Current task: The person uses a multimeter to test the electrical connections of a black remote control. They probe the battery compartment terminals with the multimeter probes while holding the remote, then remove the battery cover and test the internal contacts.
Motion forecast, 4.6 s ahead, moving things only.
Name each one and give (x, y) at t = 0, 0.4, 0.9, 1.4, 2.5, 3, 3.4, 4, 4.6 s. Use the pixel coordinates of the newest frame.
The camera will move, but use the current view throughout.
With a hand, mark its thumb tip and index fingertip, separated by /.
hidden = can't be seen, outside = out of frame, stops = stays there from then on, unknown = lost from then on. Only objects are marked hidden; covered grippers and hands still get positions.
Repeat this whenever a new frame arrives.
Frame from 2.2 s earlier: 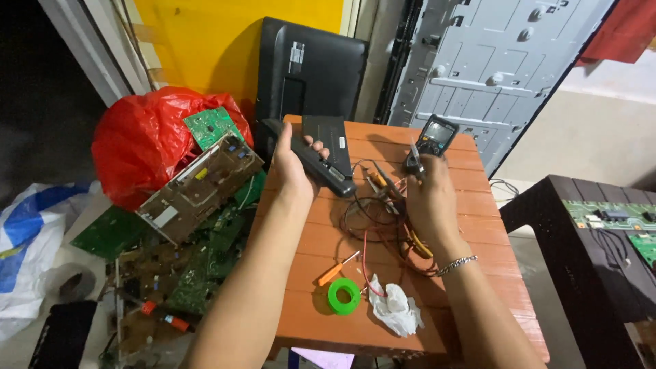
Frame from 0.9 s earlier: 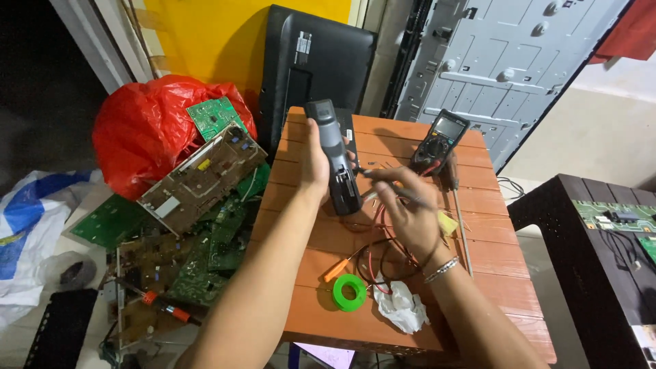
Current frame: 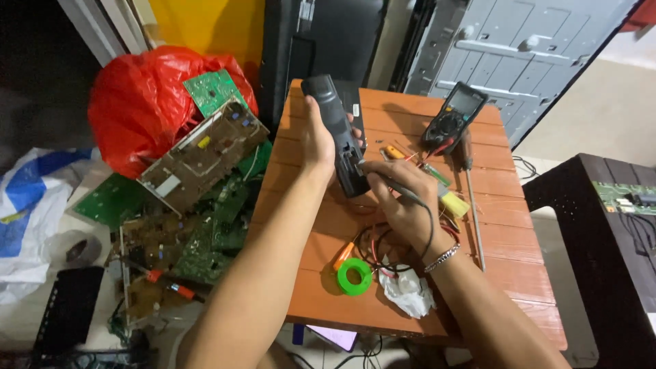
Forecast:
black remote control: (336, 135) (334, 135) (332, 134) (329, 133) (337, 127) (345, 129) (345, 126) (335, 129) (335, 127)
black multimeter probe: (398, 187) (397, 187) (393, 185) (384, 192) (393, 190) (394, 189) (407, 186) (397, 174) (389, 199)
left hand: (309, 98)/(342, 110) (303, 100)/(341, 111) (301, 100)/(340, 111) (297, 100)/(333, 107) (316, 91)/(341, 95) (327, 92)/(354, 112) (327, 88)/(351, 107) (315, 92)/(342, 99) (314, 93)/(340, 99)
right hand: (372, 172)/(365, 165) (372, 174)/(368, 165) (371, 173)/(365, 165) (362, 179)/(357, 169) (371, 182)/(362, 181) (368, 183)/(363, 180) (371, 176)/(365, 171) (414, 163)/(402, 135) (400, 176)/(413, 182)

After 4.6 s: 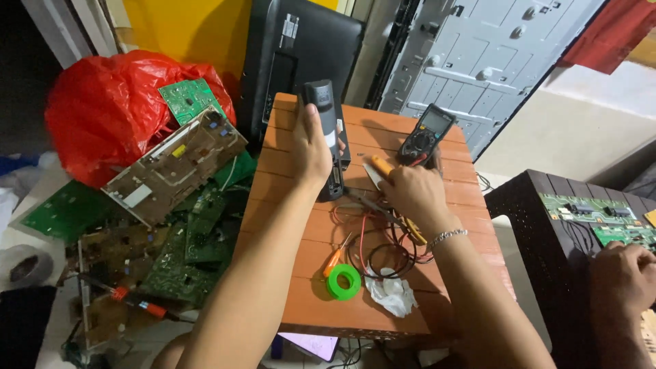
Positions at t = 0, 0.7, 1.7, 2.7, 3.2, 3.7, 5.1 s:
flat grey metal blade: (373, 175) (364, 157) (341, 182) (338, 182) (341, 183) hidden (345, 171)
left hand: (308, 105)/(330, 113) (312, 105)/(328, 113) (322, 111)/(331, 116) (320, 112)/(328, 114) unknown
right hand: (381, 186)/(392, 191) (370, 176)/(372, 147) (349, 189)/(352, 185) (342, 184)/(354, 190) (349, 185)/(351, 185) (346, 185)/(352, 187) (349, 177)/(353, 176)

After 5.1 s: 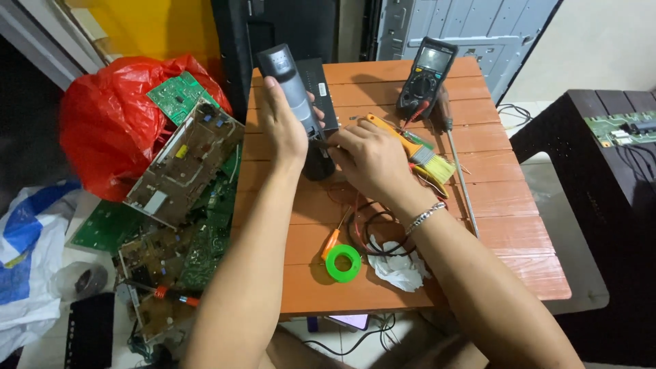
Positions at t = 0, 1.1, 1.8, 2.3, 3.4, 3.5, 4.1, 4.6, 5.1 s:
flat grey metal blade: (324, 145) (327, 160) (329, 157) (330, 155) hidden hidden hidden (371, 126) (364, 129)
left hand: (269, 80)/(297, 80) (268, 80)/(296, 82) (272, 82)/(298, 79) (280, 86)/(312, 91) (284, 98)/(315, 97) (283, 99)/(314, 96) (279, 96)/(311, 96) (274, 94)/(297, 86) (284, 77)/(290, 79)
right hand: (332, 150)/(336, 148) (335, 167)/(344, 163) (337, 167)/(342, 163) (337, 165)/(341, 161) (333, 168)/(337, 166) (331, 170)/(336, 168) (339, 165)/(340, 158) (372, 133)/(376, 120) (369, 135)/(371, 128)

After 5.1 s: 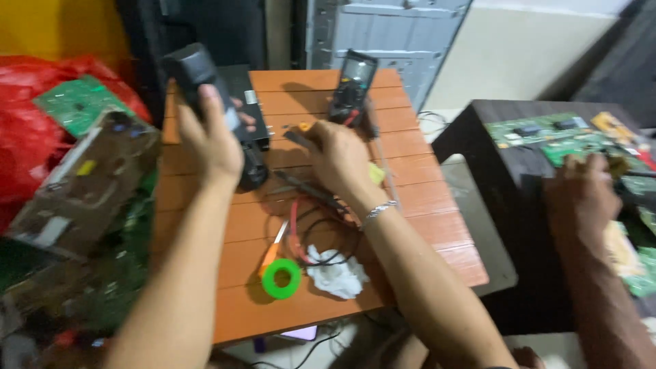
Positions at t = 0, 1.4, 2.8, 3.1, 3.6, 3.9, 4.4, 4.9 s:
black remote control: (221, 113) (234, 122) (232, 122) (225, 112) (232, 112) stops
flat grey metal blade: (299, 139) (263, 150) (263, 158) (265, 168) (267, 162) (268, 163) (264, 151) (266, 153)
left hand: (204, 87)/(214, 89) (194, 93)/(223, 84) (196, 94)/(223, 89) (194, 95)/(231, 101) (199, 95)/(227, 95) (201, 96)/(228, 98) (215, 86)/(221, 80) (214, 86)/(220, 76)
right hand: (304, 145)/(306, 138) (286, 154)/(270, 151) (281, 162)/(268, 159) (280, 170)/(276, 168) (286, 165)/(275, 164) (283, 167)/(279, 165) (276, 147)/(281, 149) (281, 149)/(288, 156)

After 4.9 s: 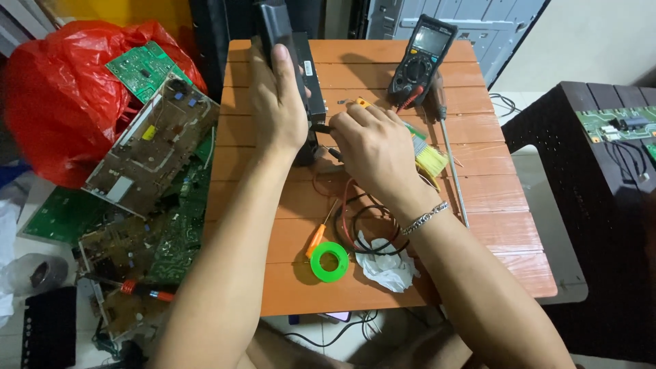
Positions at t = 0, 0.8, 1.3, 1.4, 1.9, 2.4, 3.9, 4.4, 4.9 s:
black remote control: (289, 80) (293, 94) (291, 89) (289, 87) (288, 83) (293, 81) (303, 98) (304, 109) (301, 108)
flat grey metal blade: (321, 128) (322, 132) (318, 130) (318, 137) (316, 144) (324, 138) (364, 107) (358, 123) (354, 122)
left hand: (276, 50)/(280, 40) (275, 53)/(284, 52) (278, 53)/(281, 46) (275, 53)/(274, 37) (274, 57)/(271, 34) (288, 69)/(277, 35) (293, 67)/(278, 52) (296, 74)/(271, 55) (293, 74)/(269, 65)
right hand: (337, 124)/(344, 133) (335, 130)/(336, 127) (336, 135)/(335, 134) (335, 138)/(326, 138) (330, 140)/(326, 140) (335, 140)/(337, 139) (364, 109)/(377, 105) (371, 128)/(373, 115) (356, 133)/(365, 123)

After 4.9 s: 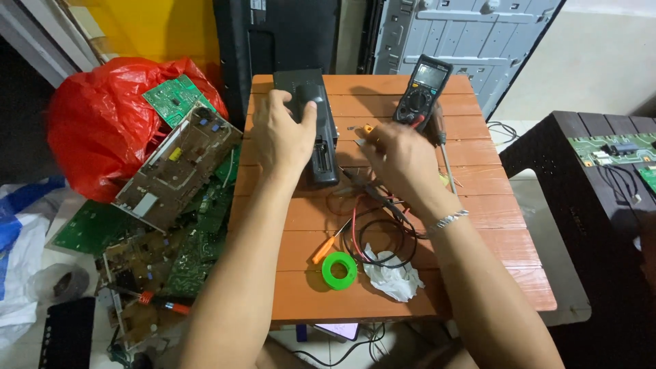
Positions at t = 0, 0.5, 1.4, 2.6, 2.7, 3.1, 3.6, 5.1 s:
black remote control: (317, 133) (324, 146) (327, 148) (335, 148) stops
black multimeter probe: (369, 189) (372, 171) (414, 110) (399, 134) (400, 135) (403, 127) (381, 145) (371, 143)
grey multimeter probe with red lead: hidden hidden (386, 103) (299, 150) (296, 151) (295, 154) (306, 154) (314, 159)
flat grey metal blade: (363, 146) (377, 155) (377, 155) (377, 155) (377, 155) hidden hidden hidden
left hand: (311, 104)/(290, 97) (328, 112)/(333, 105) (332, 118)/(354, 96) (308, 142)/(301, 131) (302, 151)/(297, 137) (289, 149)/(299, 149) (301, 151)/(311, 151) (309, 155)/(320, 156)
right hand: (365, 156)/(372, 147) (372, 183)/(377, 173) (398, 120)/(400, 112) (400, 119)/(401, 89) (402, 120)/(395, 98) (375, 136)/(367, 132) (360, 162)/(363, 164) (352, 162)/(358, 161)

